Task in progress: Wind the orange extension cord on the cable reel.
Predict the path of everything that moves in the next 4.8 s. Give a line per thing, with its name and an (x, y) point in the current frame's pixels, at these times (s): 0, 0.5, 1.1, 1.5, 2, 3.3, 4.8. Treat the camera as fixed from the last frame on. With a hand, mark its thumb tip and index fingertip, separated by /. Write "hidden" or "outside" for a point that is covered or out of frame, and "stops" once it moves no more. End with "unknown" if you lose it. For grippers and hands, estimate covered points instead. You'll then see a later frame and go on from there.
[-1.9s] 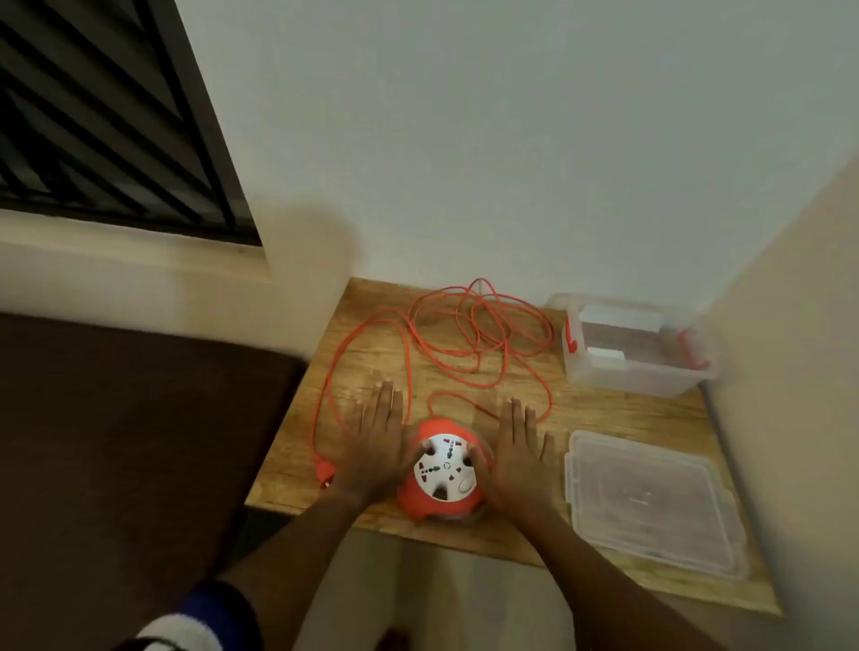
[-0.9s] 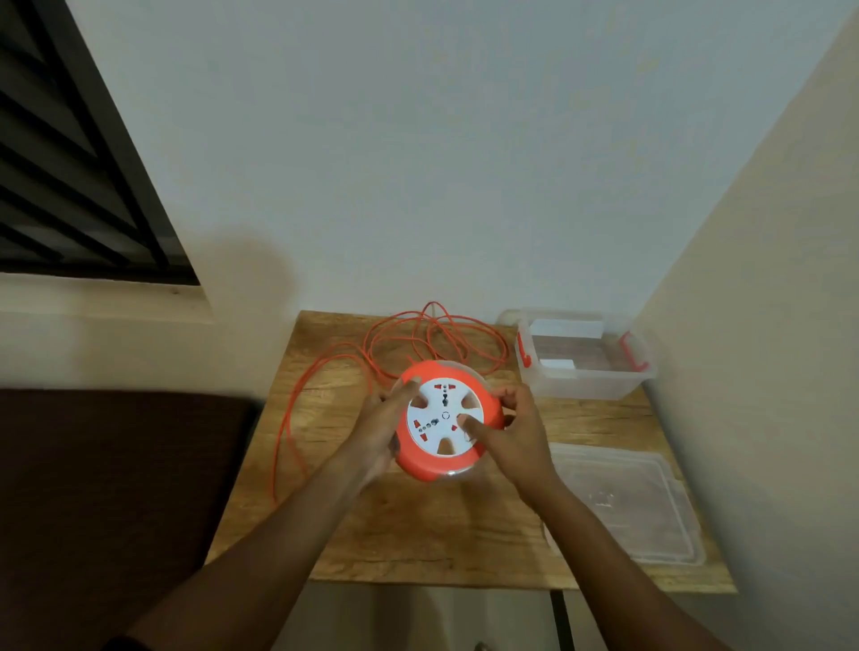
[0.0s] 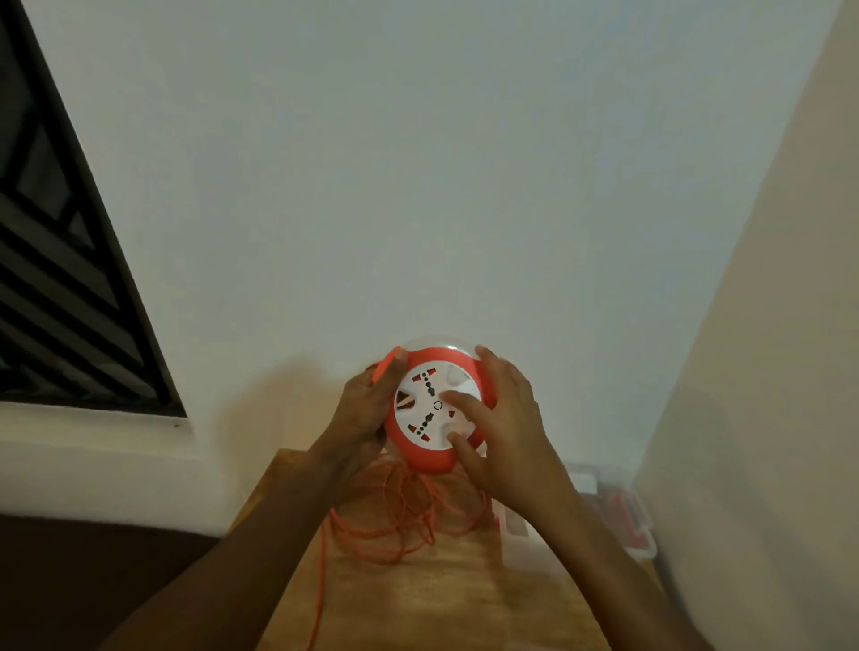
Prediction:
orange and white cable reel: (438, 405) (413, 384) (404, 384) (392, 383) (408, 379) (391, 416) (418, 382)
orange extension cord: (400, 517) (365, 487) (350, 484) (346, 486) (349, 493) (347, 514) (340, 503)
left hand: (405, 353)/(420, 363) (376, 337)/(397, 347) (372, 335)/(391, 349) (367, 330)/(388, 344) (379, 326)/(398, 336) (385, 352)/(401, 366) (389, 323)/(410, 339)
right hand: (451, 435)/(447, 393) (426, 437)/(401, 379) (394, 389)/(421, 353) (419, 419)/(385, 369) (396, 372)/(424, 338) (416, 447)/(369, 433) (397, 392)/(414, 339)

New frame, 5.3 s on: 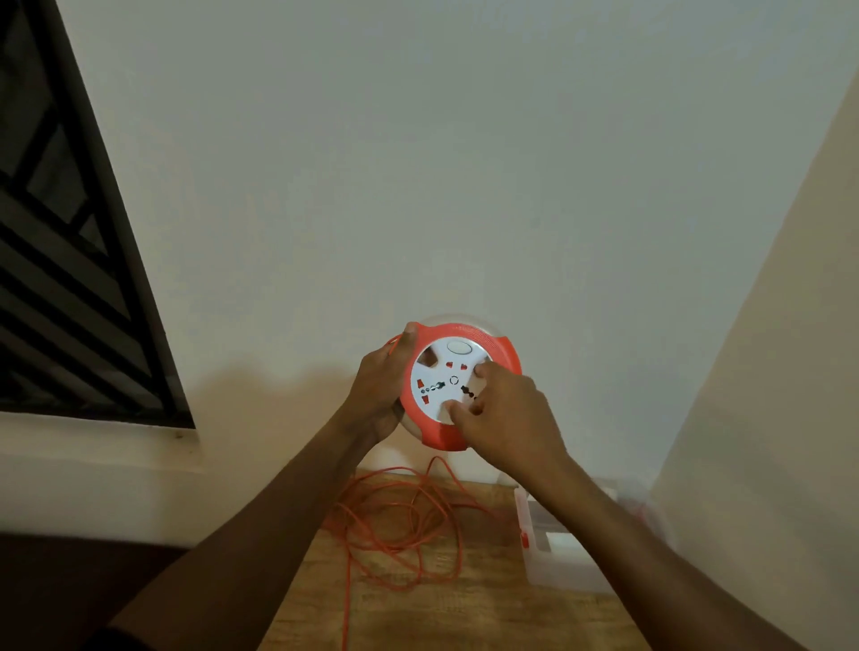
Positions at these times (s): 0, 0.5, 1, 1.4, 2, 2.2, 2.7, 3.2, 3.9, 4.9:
orange and white cable reel: (455, 383) (461, 401) (463, 411) (472, 389) (471, 395) (471, 400) (476, 399) (469, 386) (475, 405) (482, 415)
orange extension cord: (399, 523) (399, 524) (395, 524) (394, 521) (409, 527) (410, 530) (410, 528) (411, 523) (411, 526) (405, 541)
left hand: (413, 328)/(432, 344) (435, 340)/(449, 353) (447, 346)/(457, 358) (441, 327)/(451, 337) (441, 333)/(455, 342) (449, 336)/(461, 347) (442, 343)/(457, 354) (436, 330)/(448, 338) (452, 342)/(462, 353) (455, 347)/(470, 358)
right hand: (452, 402)/(470, 376) (472, 445)/(445, 414) (475, 446)/(430, 406) (458, 426)/(458, 354) (475, 430)/(440, 380) (475, 431)/(445, 374) (459, 407)/(489, 373) (475, 417)/(447, 368) (454, 427)/(453, 370) (485, 451)/(442, 404)

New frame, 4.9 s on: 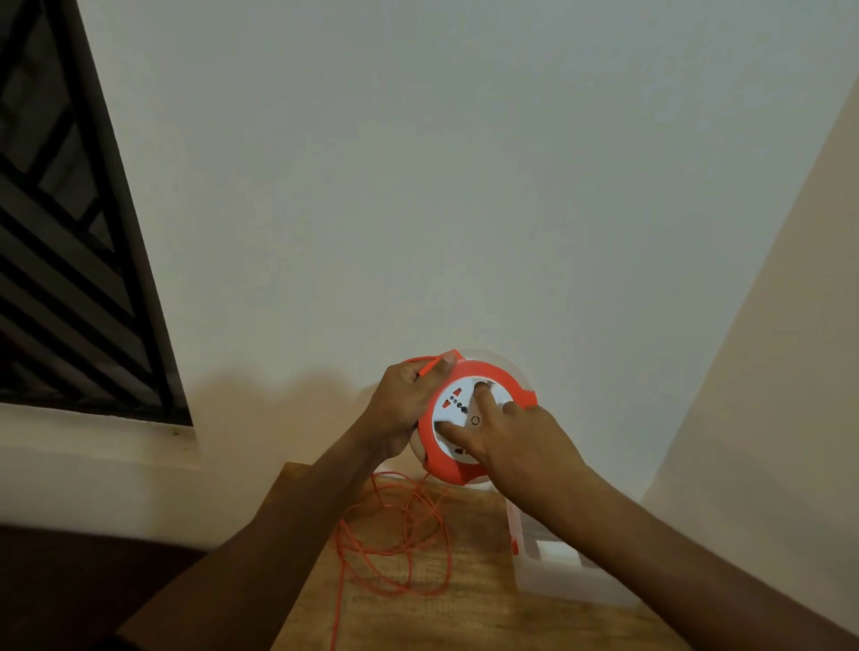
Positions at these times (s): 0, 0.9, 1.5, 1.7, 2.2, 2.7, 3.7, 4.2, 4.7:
orange and white cable reel: (474, 420) (463, 428) (466, 429) (465, 432) (457, 430) (481, 421) (488, 418) (469, 399) (468, 415)
orange extension cord: (395, 541) (392, 552) (391, 556) (390, 555) (390, 554) (393, 571) (387, 571) (372, 547) (376, 537)
left hand: (450, 353)/(464, 364) (436, 363)/(448, 379) (431, 366)/(446, 374) (436, 368)/(449, 377) (429, 366)/(441, 379) (451, 364)/(459, 373) (464, 354)/(471, 358) (432, 339)/(447, 353) (441, 349)/(451, 358)
right hand: (476, 456)/(436, 408) (479, 473)/(440, 431) (453, 479)/(429, 406) (455, 476)/(428, 411) (476, 489)/(440, 447) (436, 454)/(447, 394) (496, 462)/(465, 380) (472, 421)/(486, 375) (495, 469)/(456, 441)

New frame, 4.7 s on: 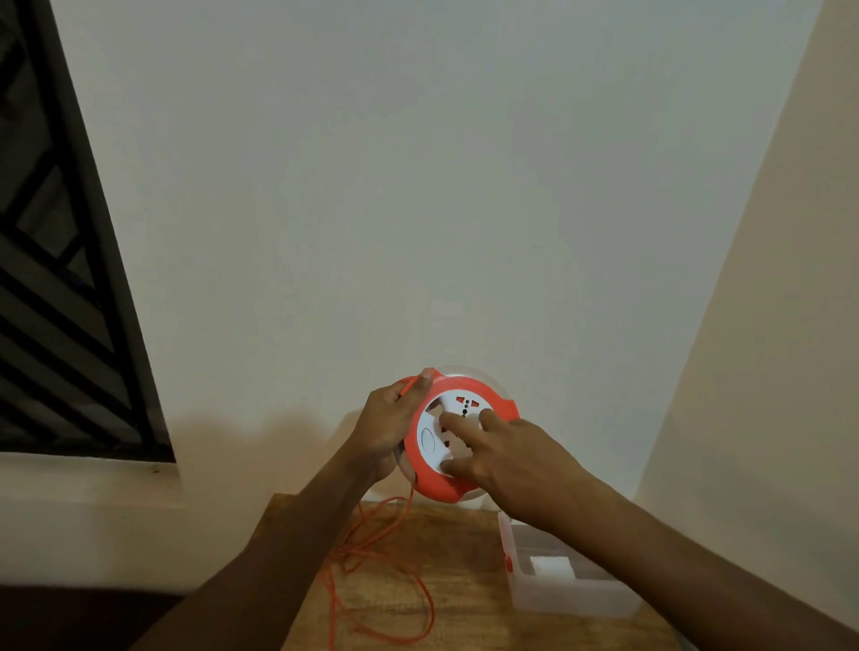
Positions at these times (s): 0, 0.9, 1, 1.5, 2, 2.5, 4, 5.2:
orange and white cable reel: (458, 434) (456, 409) (457, 413) (464, 427) (446, 426) (447, 440) outside (448, 578)
orange extension cord: (373, 561) (394, 557) (395, 556) (395, 551) (392, 617) (390, 618) (330, 567) (332, 634)
left hand: (429, 372)/(438, 379) (415, 363)/(429, 374) (418, 363)/(433, 374) (445, 369)/(453, 379) (407, 376)/(422, 388) (417, 380)/(429, 389) (427, 498)/(427, 534) (411, 502)/(414, 507)
right hand: (486, 485)/(447, 460) (466, 411)/(467, 378) (472, 426)/(455, 400) (470, 470)/(437, 427) (446, 437)/(463, 392) (469, 482)/(438, 445) (420, 606)/(456, 529) (440, 574)/(468, 543)

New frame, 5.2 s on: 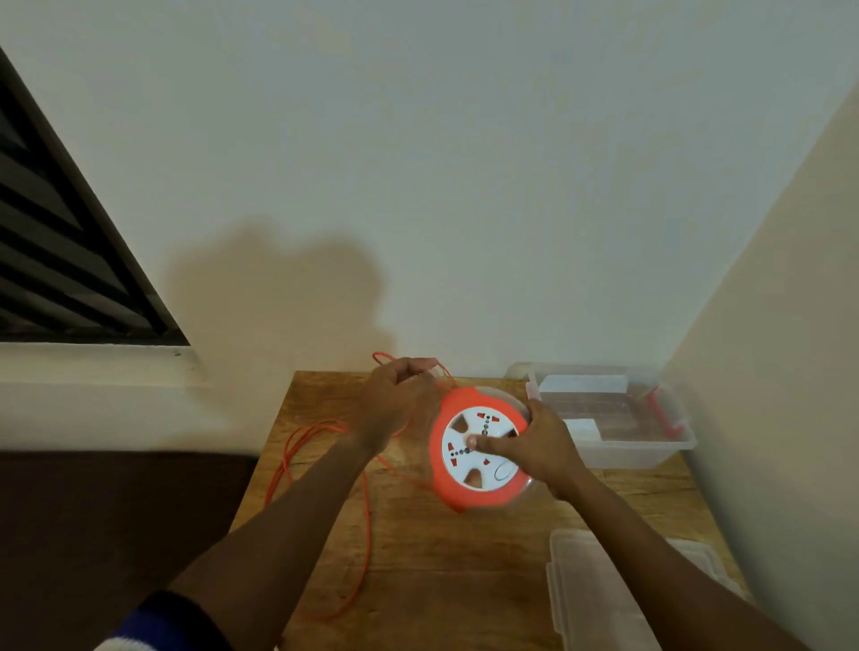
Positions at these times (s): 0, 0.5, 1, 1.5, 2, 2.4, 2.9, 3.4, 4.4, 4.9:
orange and white cable reel: (481, 448) (479, 376) (480, 354) (488, 341) (487, 334) (481, 333) (477, 325) (476, 335) (476, 323) (469, 343)
orange extension cord: (365, 497) (379, 469) (391, 478) (399, 482) (402, 480) (404, 479) (406, 481) stops
left hand: (436, 375)/(440, 380) (454, 332)/(470, 340) (450, 303)/(459, 297) (462, 291)/(463, 279) (453, 286)/(455, 281) (443, 284)/(451, 283) (441, 281)/(443, 276) (440, 285)/(445, 284) (433, 283)/(441, 289) (439, 290)/(448, 293)
right hand: (471, 444)/(498, 412) (468, 357)/(506, 336) (493, 393)/(465, 361) (495, 377)/(448, 341) (475, 344)/(473, 287) (501, 377)/(451, 350) (463, 345)/(470, 278) (488, 376)/(448, 344) (463, 333)/(492, 289) (498, 379)/(453, 353)

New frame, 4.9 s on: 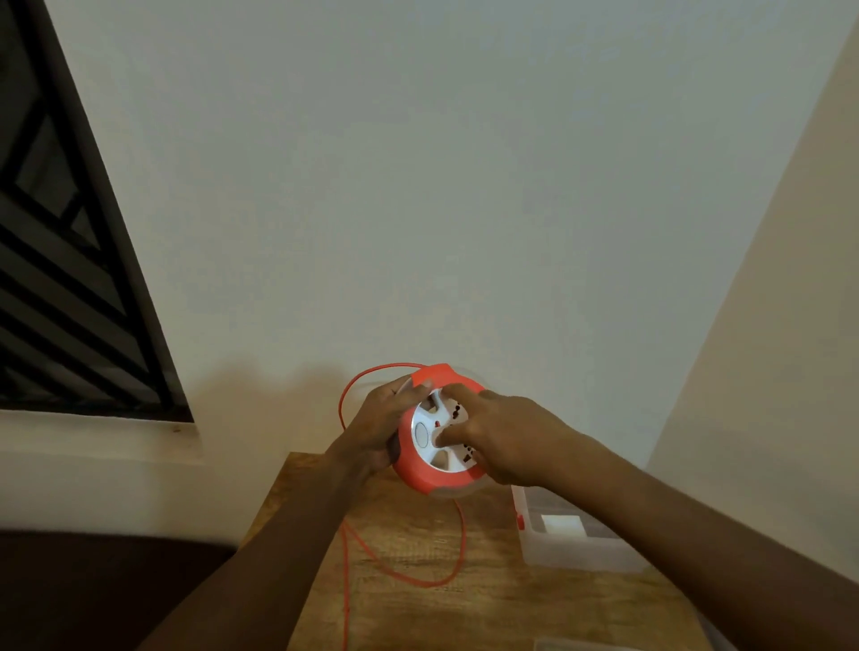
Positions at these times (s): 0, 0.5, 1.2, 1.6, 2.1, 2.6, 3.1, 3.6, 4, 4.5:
orange and white cable reel: (448, 428) (453, 417) (447, 419) (447, 435) (451, 420) (446, 422) (444, 428) (444, 414) (445, 400) (457, 429)
orange extension cord: (383, 566) (385, 567) (380, 570) (379, 571) (376, 575) (357, 540) (352, 542) (345, 545) (346, 557) (348, 566)
left hand: (428, 381)/(436, 384) (434, 370)/(438, 365) (423, 377)/(426, 376) (432, 389)/(438, 387) (429, 376)/(432, 369) (424, 382)/(430, 380) (425, 382)/(431, 378) (425, 371)/(430, 365) (413, 360)/(415, 361) (444, 383)/(451, 378)
right hand: (476, 463)/(437, 437) (464, 445)/(423, 400) (452, 452)/(437, 419) (477, 471)/(437, 455) (458, 450)/(421, 414) (456, 438)/(452, 395) (464, 464)/(421, 430) (431, 440)/(421, 379) (431, 401)/(452, 383) (472, 465)/(433, 445)

